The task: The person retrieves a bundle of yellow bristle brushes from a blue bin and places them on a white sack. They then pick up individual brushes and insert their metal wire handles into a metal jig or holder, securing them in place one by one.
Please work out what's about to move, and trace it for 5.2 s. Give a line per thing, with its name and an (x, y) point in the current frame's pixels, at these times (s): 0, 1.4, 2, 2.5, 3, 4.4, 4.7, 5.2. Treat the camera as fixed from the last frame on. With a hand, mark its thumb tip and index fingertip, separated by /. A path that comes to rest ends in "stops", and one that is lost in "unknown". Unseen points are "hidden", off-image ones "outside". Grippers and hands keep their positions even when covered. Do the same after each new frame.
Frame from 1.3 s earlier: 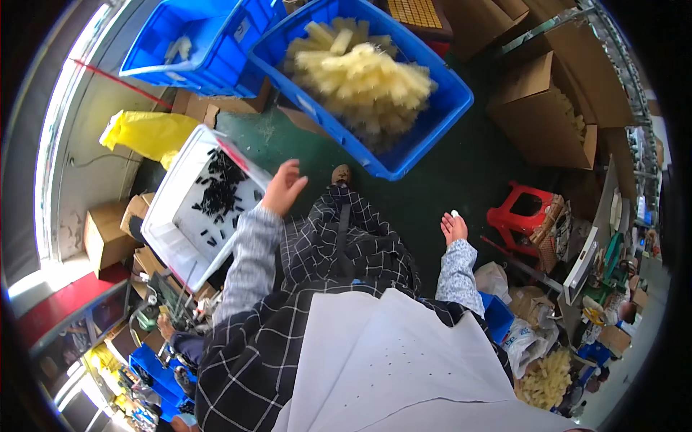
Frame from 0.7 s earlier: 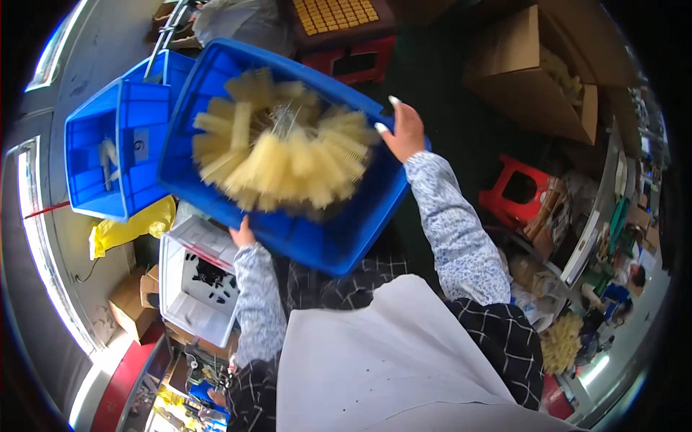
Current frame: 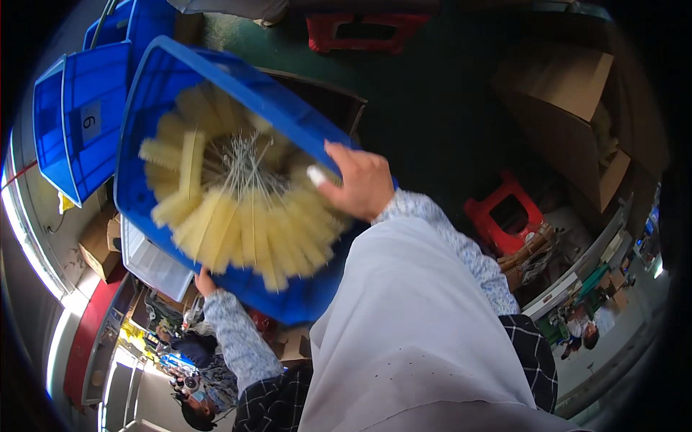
blue plastic bin labelled 3: (249, 184) (252, 194) (267, 159) (258, 131) (261, 165) (256, 194) stops
red stool with yellow-tiled cushion: (362, 24) (362, 24) (362, 24) (362, 24) (362, 24) (402, 58) (404, 53) (426, 40)
large bundle of yellow brushes: (240, 186) (243, 197) (262, 154) (262, 140) (261, 163) (243, 205) stops
left hand: (206, 265)/(204, 258) (194, 249)/(192, 247) (207, 211)/(198, 203) (235, 209)/(223, 195) (264, 232)/(228, 229) (395, 330)/(387, 327) (359, 333)/(346, 331) (188, 327)/(178, 327)
right hand: (319, 180)/(329, 150) (330, 182)/(340, 172) (426, 230)/(433, 226) (410, 280)/(411, 280) (473, 266)/(471, 263) (366, 66)/(358, 49) (357, 80)/(345, 59) (386, 45)/(382, 38)

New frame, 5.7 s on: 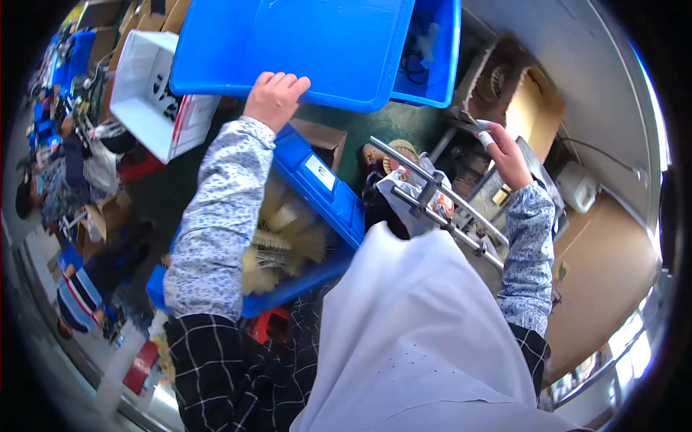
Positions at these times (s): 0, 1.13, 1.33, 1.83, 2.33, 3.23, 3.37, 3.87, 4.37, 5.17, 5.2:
blue plastic bin labelled 6: (292, 49) (230, 48) (253, 50) outside stops
red stool with yellow-tiled cushion: hidden hidden hidden hidden (430, 277) (395, 288) (395, 291) (419, 284) hidden hidden hidden
white woven sack: (422, 200) (422, 200) (422, 200) (422, 200) (422, 200) (422, 200) (422, 200) (451, 277) (389, 225) (435, 253) (434, 257)
left hand: (297, 96)/(301, 86) (124, 54)/(140, 33) (199, 90)/(214, 72) (244, 251)/(241, 231) (305, 302)/(307, 285) (388, 204)/(393, 204) (392, 211)/(400, 210) (414, 293)/(422, 295) (347, 288)/(349, 289) (360, 293)/(365, 288) (366, 297)/(372, 293)
right hand: (481, 142)/(477, 129) (451, 132)/(448, 122) (458, 148)/(457, 134) (471, 280)/(488, 272) (401, 320)/(408, 315) (427, 304)/(434, 304) (421, 306)/(428, 306) (427, 307)/(431, 308) (396, 339)/(392, 341) (438, 353)/(439, 350) (439, 353)/(440, 350)

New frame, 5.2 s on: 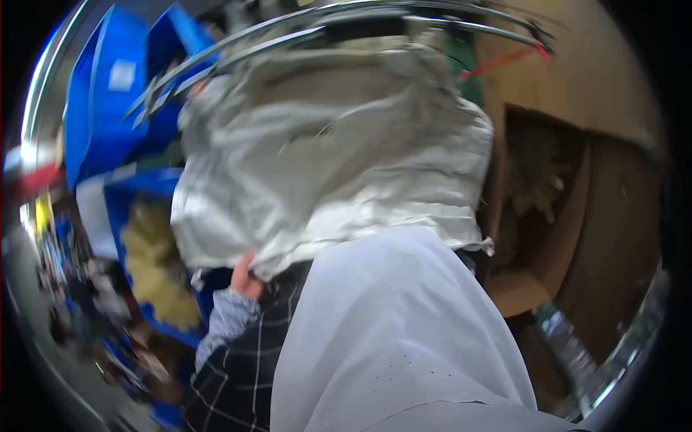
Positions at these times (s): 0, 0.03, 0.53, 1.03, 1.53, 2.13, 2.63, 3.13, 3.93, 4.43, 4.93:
blue plastic bin labelled 3: (151, 254) (151, 254) (151, 254) (151, 254) (147, 239) (158, 252) (160, 257) (168, 265) stops
white woven sack: (333, 162) (329, 164) (308, 161) (311, 149) stops
large bundle of yellow brushes: (157, 265) (157, 265) (157, 265) (157, 265) (157, 265) (157, 265) (157, 265) (157, 265) (157, 265) (157, 265) (175, 259)
left hand: (255, 257)/(267, 251) (258, 255)/(273, 249) (259, 255)/(268, 253) (222, 277)/(207, 281) (221, 266)/(202, 269) (207, 275)/(197, 270) (209, 272)/(201, 272) (217, 266)/(192, 250) (213, 283)/(208, 267) (157, 263)/(157, 256) (196, 283)/(175, 254)
right hand: (492, 275)/(493, 272) (492, 273)/(492, 270) (485, 233)/(476, 225) (496, 112)/(501, 102) (487, 176)/(493, 176) (479, 187)/(484, 188) (480, 199)/(484, 201) (480, 239)/(485, 241) (274, 247)/(265, 236) (250, 240)/(252, 237) (253, 239)/(252, 237)

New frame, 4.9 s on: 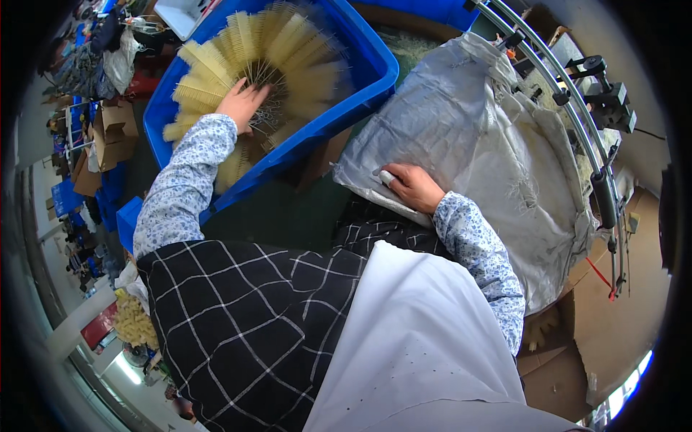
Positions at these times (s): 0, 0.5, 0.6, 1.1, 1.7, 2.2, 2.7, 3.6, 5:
large bundle of yellow brushes: (257, 89) (258, 89) (256, 89) (249, 84) (248, 88) (229, 89) (169, 98) (153, 95) (467, 131)
left hand: (249, 131)/(265, 84) (249, 134)/(259, 104) (248, 135)/(258, 106) (247, 130)/(256, 104) (247, 132)/(254, 106) (223, 115)/(231, 86) (170, 103)/(167, 69) (146, 104)/(156, 64) (453, 187)/(448, 181)
right hand: (388, 179)/(383, 173) (383, 196)/(374, 182) (379, 200)/(370, 186) (385, 197)/(377, 182) unknown

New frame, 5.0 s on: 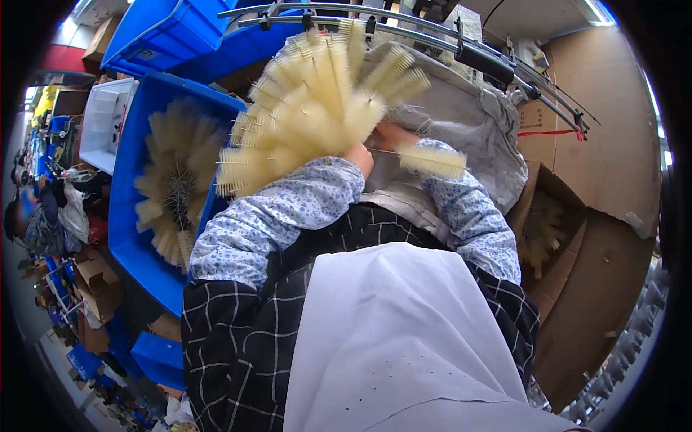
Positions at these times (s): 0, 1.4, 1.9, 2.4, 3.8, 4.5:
blue plastic bin labelled 3: (173, 186) (191, 195) (183, 169) stops
white woven sack: (454, 140) (454, 140) (454, 140) (427, 134) (431, 118) (431, 118)
large bundle of yellow brushes: (319, 113) (305, 121) (289, 127) (295, 125) (300, 117) (307, 120)
smaller bundle of yellow brushes: (176, 181) (180, 182) (172, 174) (172, 174) (184, 158) (184, 133)
left hand: (359, 165)/(352, 165) (218, 176)/(211, 180) (215, 179)/(217, 164) (228, 184)/(229, 169) (163, 174)/(169, 174) (167, 146)/(161, 149)
right hand: (364, 149)/(356, 111) (356, 123)/(350, 112) (370, 136)/(366, 123) (407, 204)/(395, 192) (352, 155)/(359, 118) (357, 157)/(363, 122)

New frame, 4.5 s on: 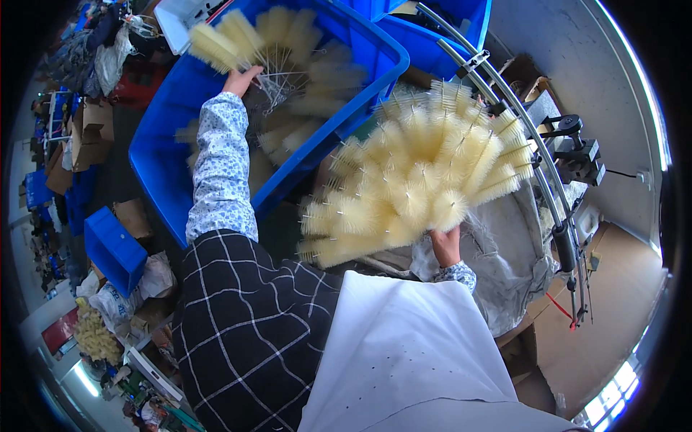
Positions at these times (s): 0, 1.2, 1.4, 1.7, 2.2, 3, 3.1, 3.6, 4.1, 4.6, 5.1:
smaller bundle of yellow brushes: (276, 67) (276, 75) (273, 75) (273, 76) (274, 73) (264, 77) stops
left hand: (253, 69)/(243, 65) (276, 74)/(271, 98) (273, 74)/(273, 94) (273, 75)/(272, 90) (279, 81)/(262, 103) (244, 117)/(254, 100) (243, 115)/(252, 97) (237, 119)/(233, 104) (231, 121)/(233, 115) (233, 113)/(235, 101) (235, 110)/(234, 101)

